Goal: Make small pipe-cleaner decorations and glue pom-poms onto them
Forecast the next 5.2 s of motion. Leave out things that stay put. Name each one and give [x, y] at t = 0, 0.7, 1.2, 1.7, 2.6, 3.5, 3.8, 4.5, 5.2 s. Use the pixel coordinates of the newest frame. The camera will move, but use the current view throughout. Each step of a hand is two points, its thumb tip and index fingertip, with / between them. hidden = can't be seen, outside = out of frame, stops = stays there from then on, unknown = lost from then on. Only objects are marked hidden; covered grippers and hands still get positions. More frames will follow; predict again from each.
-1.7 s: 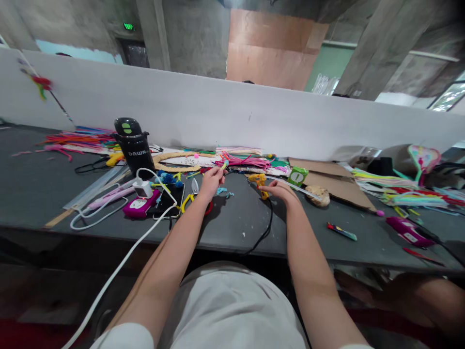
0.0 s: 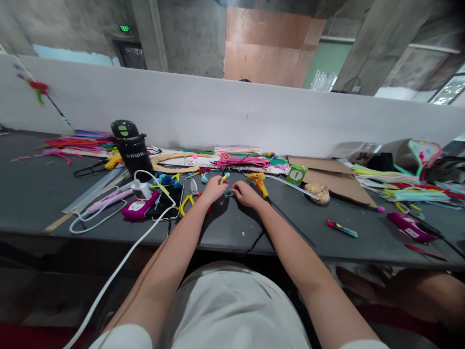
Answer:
yellow and blue pipe-cleaner decoration: [225, 177] [229, 177] [231, 174] [233, 176] [235, 179] stops
small light blue pipe-cleaner piece: [230, 193] [232, 184] [234, 179] [239, 176] [238, 178] [239, 178] [239, 178] [239, 178] hidden
left hand: [228, 185]/[227, 185] [235, 181]/[226, 187] [235, 177]/[230, 184] unknown
right hand: [234, 190]/[233, 191] [232, 185]/[232, 187] [234, 182]/[235, 184] [241, 177]/[241, 180] [240, 179]/[241, 182] [242, 179]/[243, 180] [241, 179]/[243, 181] [241, 179]/[243, 181] [241, 184]/[240, 177]

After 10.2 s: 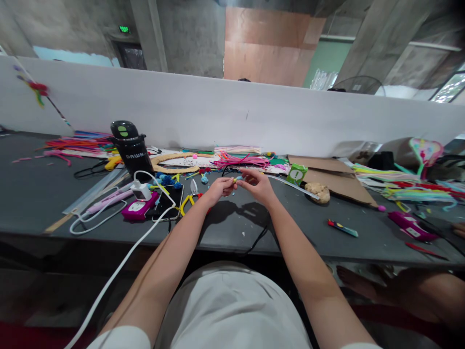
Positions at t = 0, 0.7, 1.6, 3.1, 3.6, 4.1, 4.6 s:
left hand: [236, 179]/[235, 188] [239, 183]/[238, 185] [239, 185]/[239, 185] stops
right hand: [239, 182]/[239, 173] [247, 173]/[243, 180] [241, 178]/[239, 183] [242, 185]/[238, 182] [243, 184]/[238, 181] [244, 180]/[240, 183] [242, 183]/[241, 186]

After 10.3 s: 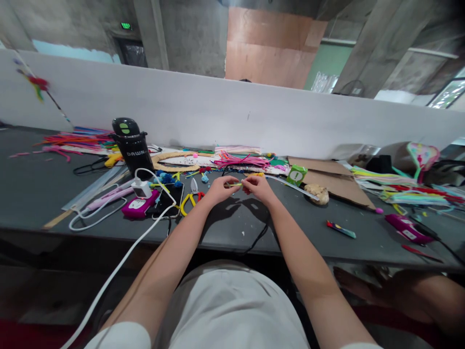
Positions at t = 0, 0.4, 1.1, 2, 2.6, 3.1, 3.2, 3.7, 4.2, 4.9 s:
yellow and blue pipe-cleaner decoration: [238, 184] [240, 182] [239, 183] [240, 182] [239, 179] [238, 181] [238, 181] [237, 181] [234, 174] [229, 173]
left hand: [240, 187]/[239, 184] [239, 184]/[238, 186] [236, 183]/[236, 188] [235, 183]/[235, 187] [234, 177]/[230, 187] [233, 177]/[230, 188] [234, 178]/[230, 189] [233, 177]/[227, 188] [231, 174]/[228, 184] [233, 175]/[230, 180]
right hand: [241, 181]/[243, 185] [242, 177]/[242, 184] [242, 178]/[242, 183] [245, 174]/[244, 181] [246, 182]/[245, 179] [241, 185]/[239, 179] [241, 184]/[239, 179] [244, 176]/[242, 181] [257, 190]/[270, 193] [248, 180]/[250, 183]

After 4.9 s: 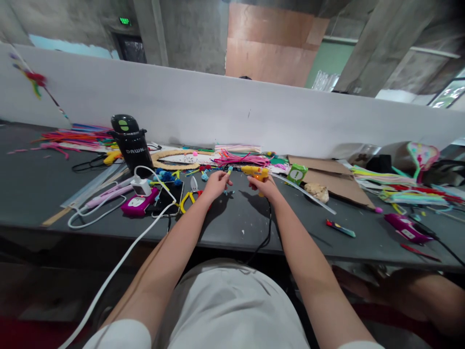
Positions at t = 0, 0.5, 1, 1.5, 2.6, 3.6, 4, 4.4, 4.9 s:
yellow and blue pipe-cleaner decoration: [230, 172] [231, 172] [232, 172] [232, 172] [231, 168] [224, 164] [225, 167] [225, 168] [230, 172]
left hand: [233, 173]/[230, 179] [233, 174]/[231, 180] [234, 174]/[231, 180] [233, 175]/[231, 180] [232, 172]/[230, 178] [226, 167]/[225, 171] [228, 169]/[226, 174] [228, 172]/[225, 178] [235, 177]/[230, 180]
right hand: [249, 179]/[251, 181] [248, 184]/[249, 189] [249, 185]/[250, 190] [249, 185]/[251, 190] [249, 179]/[251, 184] [258, 191]/[266, 196] [225, 193]/[225, 192] [229, 193]/[229, 193] [236, 184]/[234, 180]

